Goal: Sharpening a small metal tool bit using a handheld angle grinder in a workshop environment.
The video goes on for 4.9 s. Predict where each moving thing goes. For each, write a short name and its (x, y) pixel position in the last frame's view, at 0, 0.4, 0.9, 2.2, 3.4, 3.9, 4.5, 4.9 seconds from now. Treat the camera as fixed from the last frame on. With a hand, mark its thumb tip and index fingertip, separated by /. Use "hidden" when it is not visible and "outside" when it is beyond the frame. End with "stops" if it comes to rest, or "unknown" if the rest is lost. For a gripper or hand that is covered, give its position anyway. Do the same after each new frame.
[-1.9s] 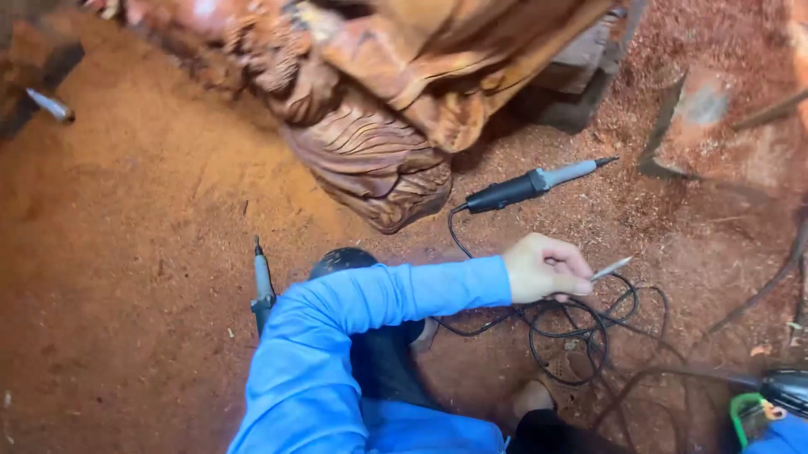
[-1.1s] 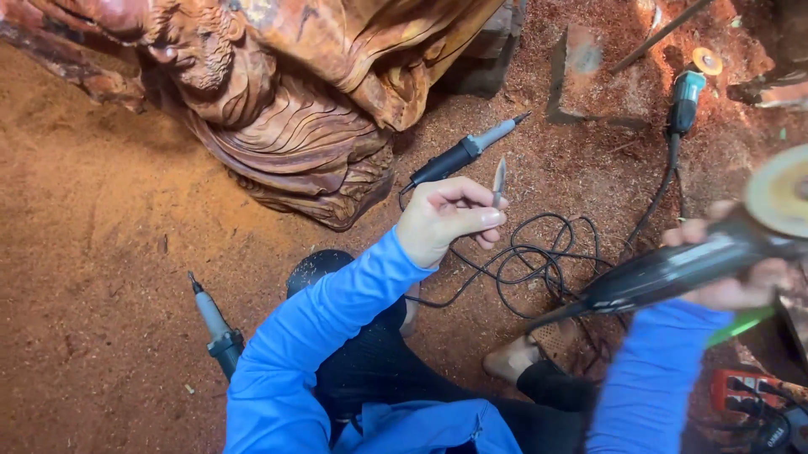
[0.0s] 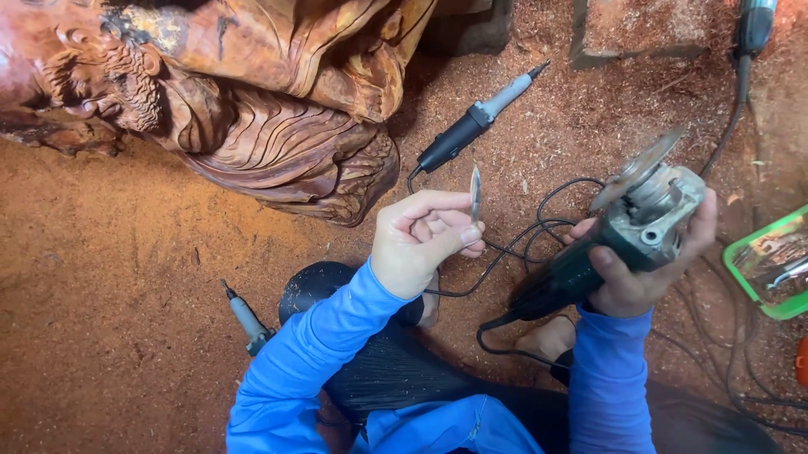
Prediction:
small pointed metal tool bit: (476, 195) (490, 203) (505, 216) (503, 222) (504, 224) (507, 229) stops
dark green angle grinder with yellowish disc: (627, 230) (606, 242) (580, 244) (583, 250) (588, 250) (588, 253) (587, 258) (596, 257)
left hand: (475, 237)/(471, 205) (488, 236)/(485, 217) (503, 244)/(499, 225) (500, 247)/(497, 232) stops
right hand: (596, 245)/(710, 198) (552, 268)/(669, 227) (531, 273)/(635, 243) (532, 279)/(632, 248) (536, 276)/(643, 243) (538, 280)/(640, 246) (537, 286)/(641, 256) (540, 283)/(650, 257)

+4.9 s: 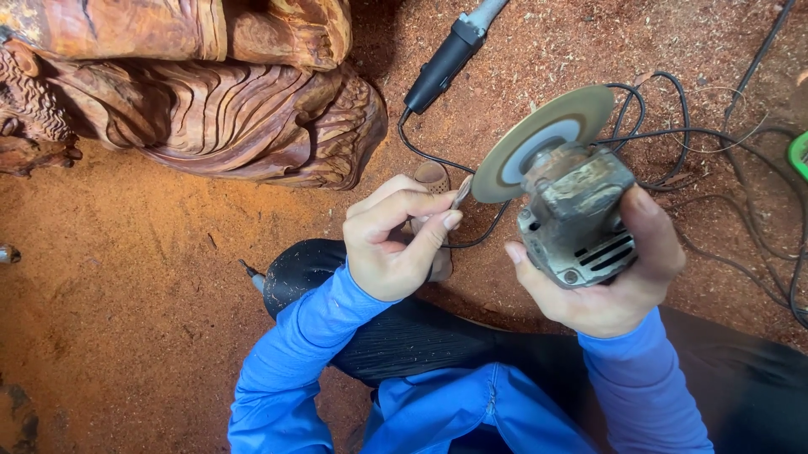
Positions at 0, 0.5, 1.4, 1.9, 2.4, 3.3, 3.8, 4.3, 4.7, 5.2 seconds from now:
dark green angle grinder with yellowish disc: (574, 209) (573, 214) (566, 213) (569, 214) (571, 212) (570, 211) (557, 213) (560, 213) (553, 212) (559, 210)
right hand: (517, 244)/(639, 206) (517, 250)/(637, 211) (515, 248)/(630, 208) (516, 242)/(628, 208) (513, 243)/(628, 210) (514, 241)/(622, 207) (508, 244)/(613, 206) (508, 242)/(609, 205) (505, 244)/(601, 202) (510, 243)/(611, 202)

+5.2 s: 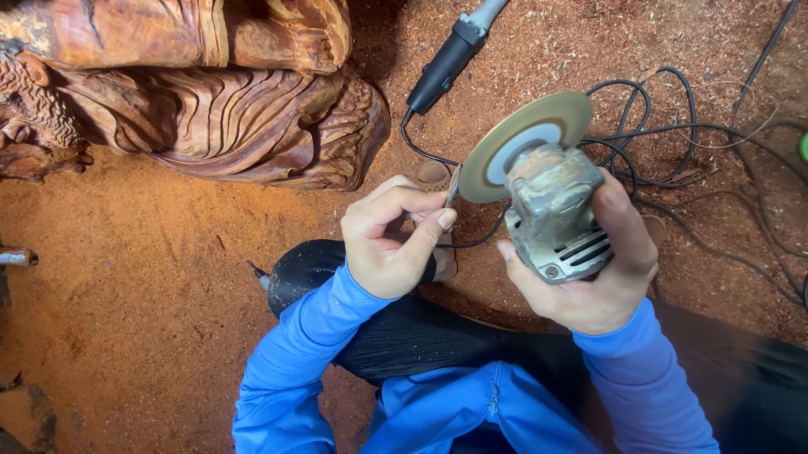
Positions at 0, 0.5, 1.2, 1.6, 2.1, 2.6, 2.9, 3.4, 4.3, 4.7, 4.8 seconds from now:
dark green angle grinder with yellowish disc: (554, 207) (572, 203) (570, 209) (560, 210) (571, 207) (558, 210) (569, 209) (557, 210) (567, 209) stops
right hand: (508, 241)/(603, 198) (519, 244)/(628, 198) (517, 247)/(626, 196) (515, 250)/(622, 199) (514, 242)/(629, 197) (512, 250)/(612, 202) (512, 241)/(624, 203) (510, 246)/(612, 200) (515, 249)/(627, 196) (518, 249)/(639, 198) (515, 250)/(636, 200)

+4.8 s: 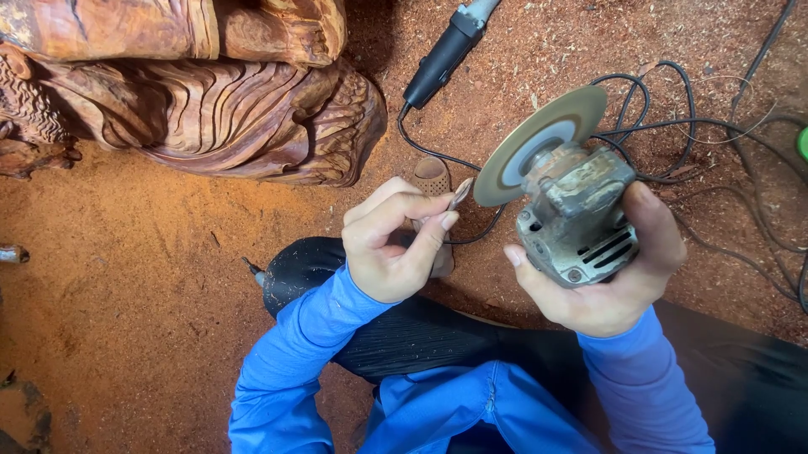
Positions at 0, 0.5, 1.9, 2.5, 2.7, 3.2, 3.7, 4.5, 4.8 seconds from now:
small pointed metal tool bit: (460, 194) (455, 194) (453, 190) (412, 169) (410, 179) (484, 135) (504, 150) (494, 161) (487, 146)
dark green angle grinder with yellowish disc: (574, 209) (560, 207) (563, 201) (723, 184) (730, 215) (693, 220) (640, 205) (635, 194) (666, 197)
left hand: (453, 213)/(449, 201) (452, 213)/(445, 206) (451, 213)/(444, 206) (418, 215)/(416, 202) (418, 224)/(411, 209) (482, 185)/(480, 165) (494, 187)/(492, 168) (479, 188)/(478, 174) (477, 181)/(472, 167)
right hand: (514, 249)/(639, 199) (508, 245)/(622, 196) (508, 240)/(620, 189) (803, 192)/(773, 111) (777, 220)/(735, 154) (587, 234)/outside (557, 232)/(744, 213) (551, 228)/(742, 197) (568, 231)/(796, 193)

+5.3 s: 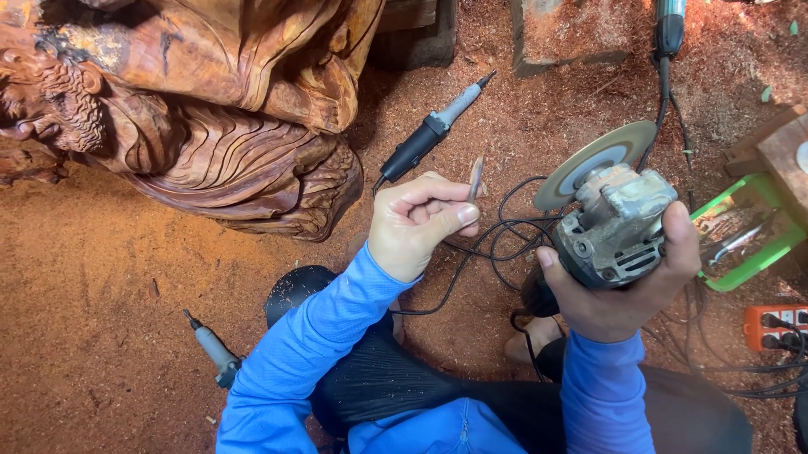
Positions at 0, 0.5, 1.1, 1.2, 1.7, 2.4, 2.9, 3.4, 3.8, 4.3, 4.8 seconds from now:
small pointed metal tool bit: (475, 180) (482, 186) (486, 192) (486, 192) (485, 191) (488, 196) (483, 206) (485, 197) (481, 207) (485, 210) (491, 207)
dark green angle grinder with yellowish disc: (610, 219) (579, 225) (569, 223) (573, 223) (565, 224) (570, 226) (561, 229) (583, 230) (557, 232) (565, 231) (586, 230)
left hand: (472, 217)/(469, 197) (478, 216)/(473, 200) (480, 217)/(476, 205) (479, 216)/(476, 206) (478, 215)/(474, 206) (480, 219)/(477, 212) (478, 221)/(477, 213) (478, 223)/(476, 204) (477, 223)/(478, 209) stops
right hand: (548, 248)/(675, 215) (525, 248)/(635, 222) (517, 250)/(620, 223) (519, 250)/(623, 225) (514, 253)/(614, 225) (520, 253)/(623, 225) (513, 257)/(616, 229) (524, 255)/(639, 224) (511, 260)/(606, 231) (513, 260)/(621, 225) (526, 258)/(643, 226)

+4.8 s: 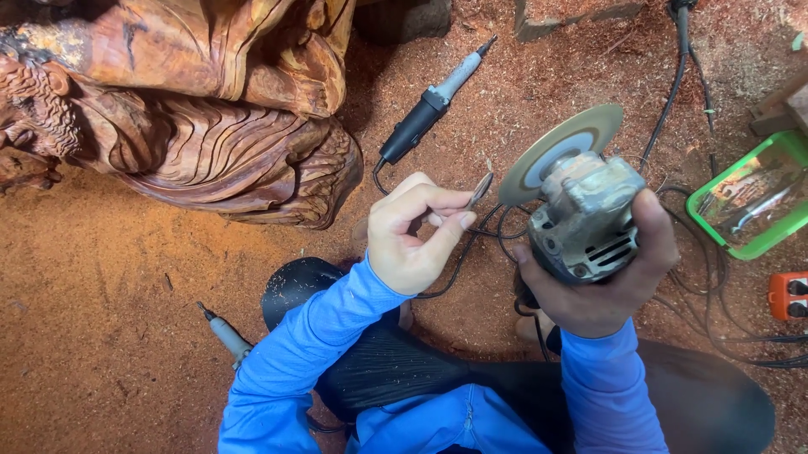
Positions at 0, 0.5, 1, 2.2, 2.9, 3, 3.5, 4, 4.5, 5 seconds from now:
dark green angle grinder with yellowish disc: (583, 212) (576, 213) (563, 217) (556, 218) (560, 218) (565, 217) (581, 216) (578, 215) (583, 213) (565, 218)
right hand: (521, 243)/(645, 205) (516, 242)/(632, 210) (511, 245)/(621, 215) (510, 247)/(613, 217) (511, 248)/(616, 216) (514, 247)/(624, 211) (522, 246)/(641, 206) (523, 250)/(640, 206) (523, 245)/(641, 206) (514, 248)/(625, 211)

